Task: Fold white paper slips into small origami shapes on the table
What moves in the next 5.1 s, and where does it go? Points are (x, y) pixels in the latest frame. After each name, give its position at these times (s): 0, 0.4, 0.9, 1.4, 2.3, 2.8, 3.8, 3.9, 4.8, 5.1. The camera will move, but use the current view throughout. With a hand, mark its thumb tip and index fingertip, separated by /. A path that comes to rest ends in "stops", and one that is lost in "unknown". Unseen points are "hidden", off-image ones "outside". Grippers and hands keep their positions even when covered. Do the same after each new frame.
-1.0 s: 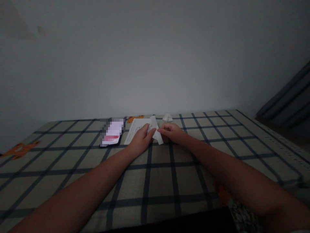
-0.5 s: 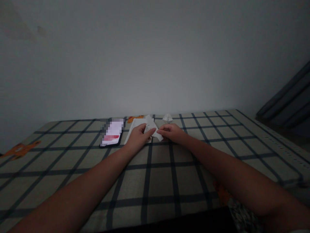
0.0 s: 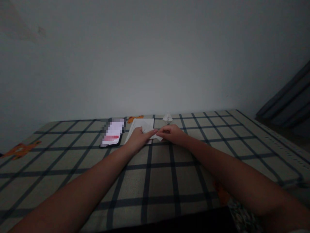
folded white printed paper slip: (153, 132) (153, 131) (153, 131) (154, 127) (158, 127) (158, 125) (157, 129) stops
left hand: (156, 132)/(156, 132) (153, 128)/(154, 127) (152, 126)/(153, 125) (149, 124)/(150, 124) (150, 125)/(152, 124) (147, 123)/(151, 122) (155, 129)/(152, 134) (155, 129)/(152, 134) (156, 129)/(155, 127) (156, 129)/(154, 122)
right hand: (158, 135)/(158, 137) (159, 132)/(160, 136) (161, 130)/(162, 133) (165, 123)/(165, 125) (167, 121)/(167, 123) (169, 119)/(167, 121) (161, 129)/(161, 130) (161, 129)/(161, 130) (161, 129)/(161, 131) (160, 132)/(159, 131)

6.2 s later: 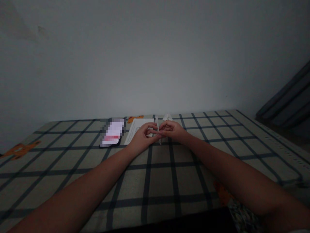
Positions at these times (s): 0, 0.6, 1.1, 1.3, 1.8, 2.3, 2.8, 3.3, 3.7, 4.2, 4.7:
left hand: (160, 137)/(157, 130) (156, 135)/(155, 123) (155, 135)/(157, 123) (154, 134)/(156, 124) (154, 134)/(158, 125) (149, 124)/(155, 123) (153, 127)/(154, 128) (155, 129)/(155, 128) (156, 129)/(156, 128) (156, 130)/(152, 125) (155, 131)/(149, 138)
right hand: (161, 134)/(161, 130) (162, 132)/(160, 124) (159, 140)/(153, 131) (160, 139)/(154, 130) (163, 135)/(157, 126) (163, 132)/(157, 129) (164, 131)/(158, 124) (160, 131)/(161, 133) (161, 129)/(162, 131) (159, 133)/(160, 132) (160, 131)/(163, 132)

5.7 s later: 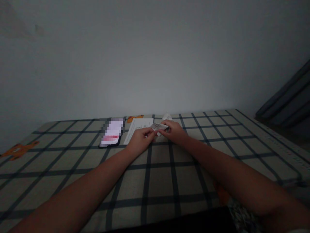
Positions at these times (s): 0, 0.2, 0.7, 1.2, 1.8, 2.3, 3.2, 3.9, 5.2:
folded white printed paper slip: (159, 127) (156, 129) (156, 132) (158, 131) (159, 134) (159, 134) (160, 134) (159, 134) (156, 126)
left hand: (157, 133)/(157, 137) (154, 133)/(157, 131) (153, 127)/(155, 128) (155, 129)/(154, 126) (156, 131)/(156, 131) (156, 131)/(156, 131) (158, 134)/(159, 134) (156, 131)/(156, 128) (151, 125)/(155, 127)

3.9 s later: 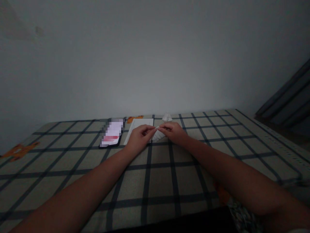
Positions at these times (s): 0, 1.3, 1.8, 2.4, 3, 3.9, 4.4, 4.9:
folded white printed paper slip: (158, 134) (156, 127) (156, 123) (154, 127) (155, 127) (156, 129) (158, 129) (158, 125)
left hand: (156, 131)/(156, 128) (151, 125)/(154, 127) (150, 125)/(152, 121) (149, 126)/(150, 120) (151, 130)/(154, 122) (153, 128)/(155, 124) (155, 130)/(155, 124) (151, 127)/(152, 123)
right hand: (160, 129)/(158, 131) (162, 126)/(161, 126) (163, 124)/(161, 124) (162, 130)/(157, 125) (162, 126)/(160, 124) (162, 129)/(157, 124) (163, 126)/(159, 128) (165, 122)/(162, 120)

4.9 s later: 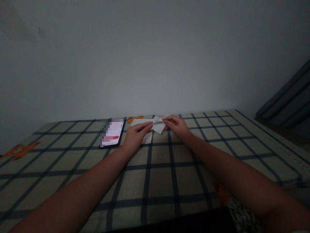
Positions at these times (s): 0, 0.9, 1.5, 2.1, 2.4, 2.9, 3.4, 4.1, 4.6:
folded white printed paper slip: (158, 125) (160, 126) (158, 132) (159, 132) (161, 134) (161, 129) (162, 129) (161, 126) (159, 124)
left hand: (152, 127)/(153, 123) (154, 128)/(153, 119) (153, 129)/(154, 126) (154, 129)/(155, 127) (155, 131)/(155, 130) (154, 129)/(155, 128) (155, 130)/(155, 128) (153, 128)/(153, 126) (152, 128)/(151, 127)
right hand: (165, 122)/(162, 120) (165, 123)/(163, 123) (162, 127)/(160, 124) (163, 126)/(160, 127) (162, 127)/(162, 129) (163, 123)/(161, 124) (160, 130)/(159, 130) stops

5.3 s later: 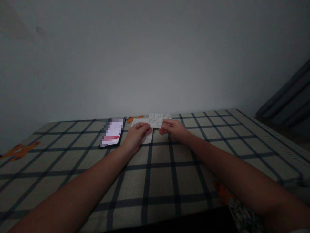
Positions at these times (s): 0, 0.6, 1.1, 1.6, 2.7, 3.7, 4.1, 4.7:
folded white printed paper slip: (155, 120) (156, 120) (157, 126) (157, 127) (156, 126) (157, 125) (158, 126) (158, 123)
left hand: (150, 126)/(149, 125) (152, 128)/(150, 127) (153, 127)/(152, 127) (150, 126)/(150, 129) (156, 130)/(155, 131) (155, 130)/(154, 124) (156, 132)/(157, 128) (154, 128)/(155, 125)
right hand: (161, 126)/(158, 126) (161, 125)/(162, 131) (160, 131)/(162, 135) (160, 130)/(162, 133) (160, 129)/(162, 133) (163, 127)/(161, 123) (163, 128)/(160, 127) (164, 125)/(160, 123)

